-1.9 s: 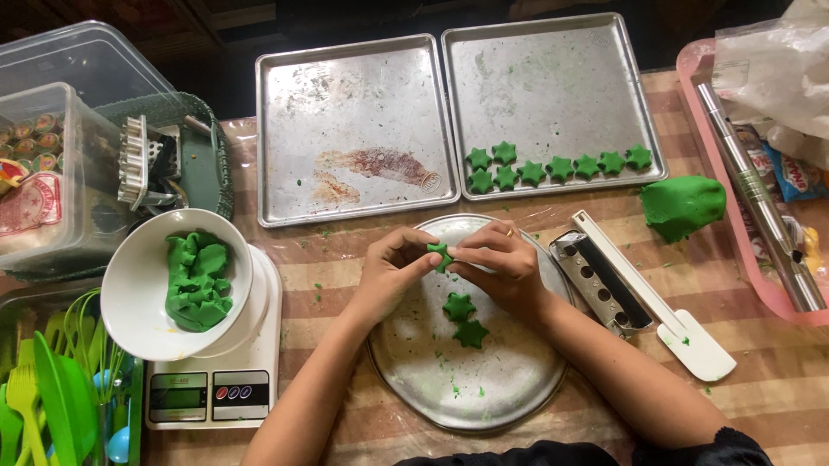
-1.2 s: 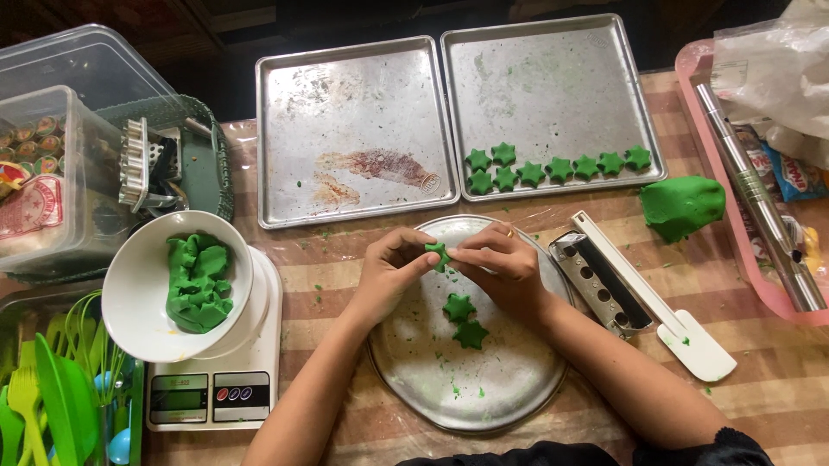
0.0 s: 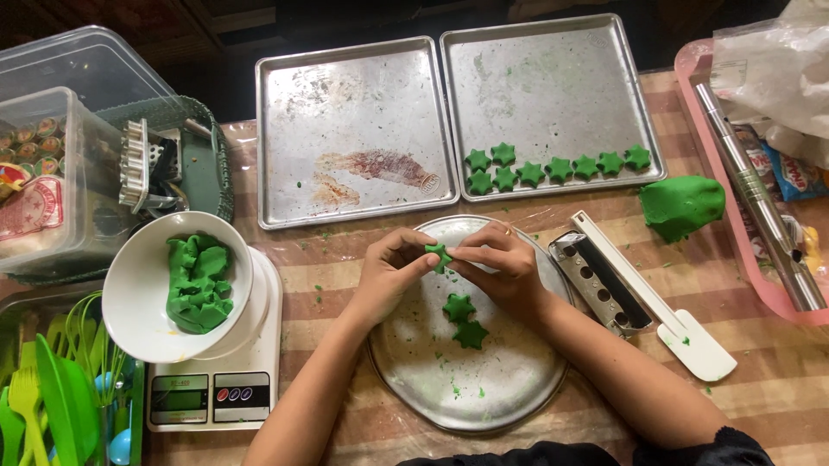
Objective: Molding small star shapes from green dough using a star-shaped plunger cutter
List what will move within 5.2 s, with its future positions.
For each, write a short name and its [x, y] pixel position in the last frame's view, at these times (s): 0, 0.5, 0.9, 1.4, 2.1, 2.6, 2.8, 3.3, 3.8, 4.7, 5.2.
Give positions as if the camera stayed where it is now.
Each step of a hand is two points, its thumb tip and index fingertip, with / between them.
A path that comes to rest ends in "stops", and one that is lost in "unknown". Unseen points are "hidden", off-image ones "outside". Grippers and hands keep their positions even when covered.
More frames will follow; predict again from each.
right hand: [450, 260]/[451, 257] [449, 259]/[450, 257] [448, 264]/[451, 262] [442, 273]/[448, 256] [446, 268]/[447, 258] [447, 271]/[446, 258] [449, 269]/[446, 257] [445, 269]/[444, 262] [464, 244]/[455, 246] [449, 260]/[449, 255] [449, 261]/[449, 259]

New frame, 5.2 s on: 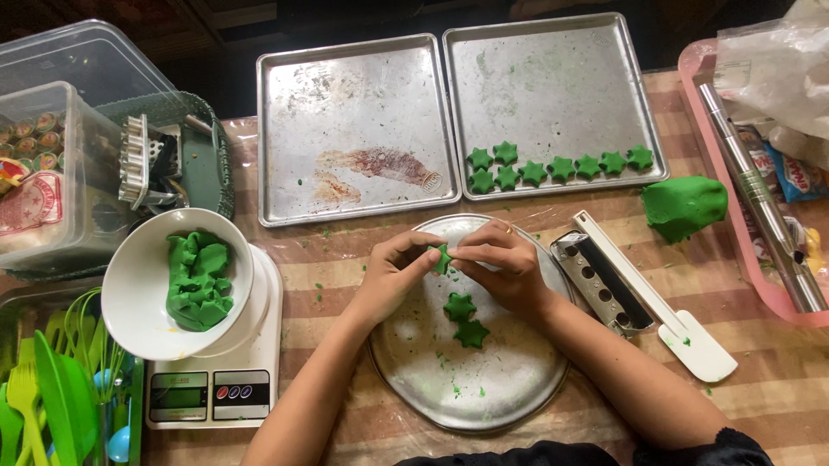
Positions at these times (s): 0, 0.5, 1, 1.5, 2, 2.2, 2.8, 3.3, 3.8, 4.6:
right hand: [451, 260]/[451, 257] [452, 260]/[452, 256] [453, 258]/[451, 256] [455, 256]/[454, 240] [452, 255]/[450, 245] [453, 256]/[450, 244] [450, 257]/[451, 243] [456, 256]/[456, 247] [452, 263]/[452, 251] [449, 268]/[450, 255]

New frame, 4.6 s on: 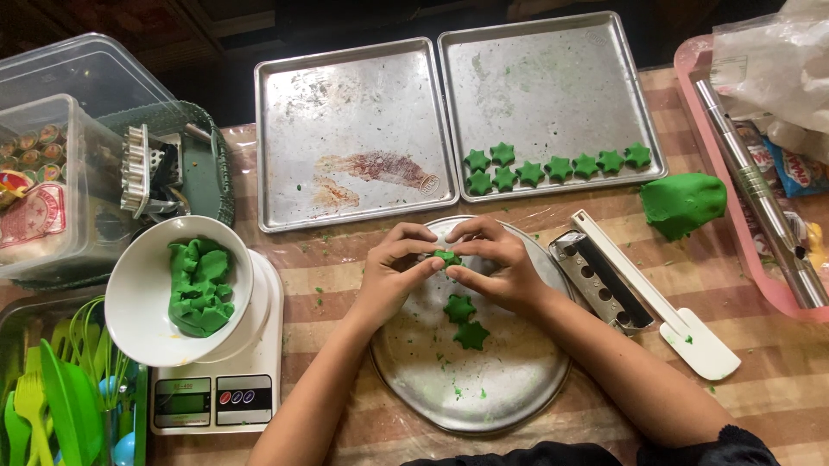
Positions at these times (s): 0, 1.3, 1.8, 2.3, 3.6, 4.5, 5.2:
left hand: [443, 262]/[440, 248] [448, 266]/[442, 251] [449, 267]/[445, 252] [443, 261]/[441, 248] [445, 264]/[441, 248] [444, 264]/[440, 248] [436, 250]/[432, 233]

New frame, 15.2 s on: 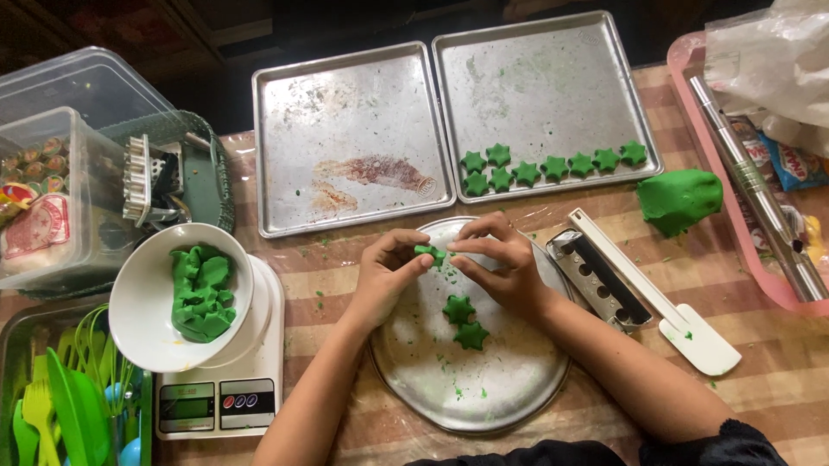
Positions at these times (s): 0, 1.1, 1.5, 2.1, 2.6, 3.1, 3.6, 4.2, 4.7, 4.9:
left hand: [430, 257]/[425, 237] [434, 258]/[439, 250] [437, 262]/[442, 254] [437, 262]/[442, 253] [434, 260]/[441, 251] [435, 261]/[442, 254] stops

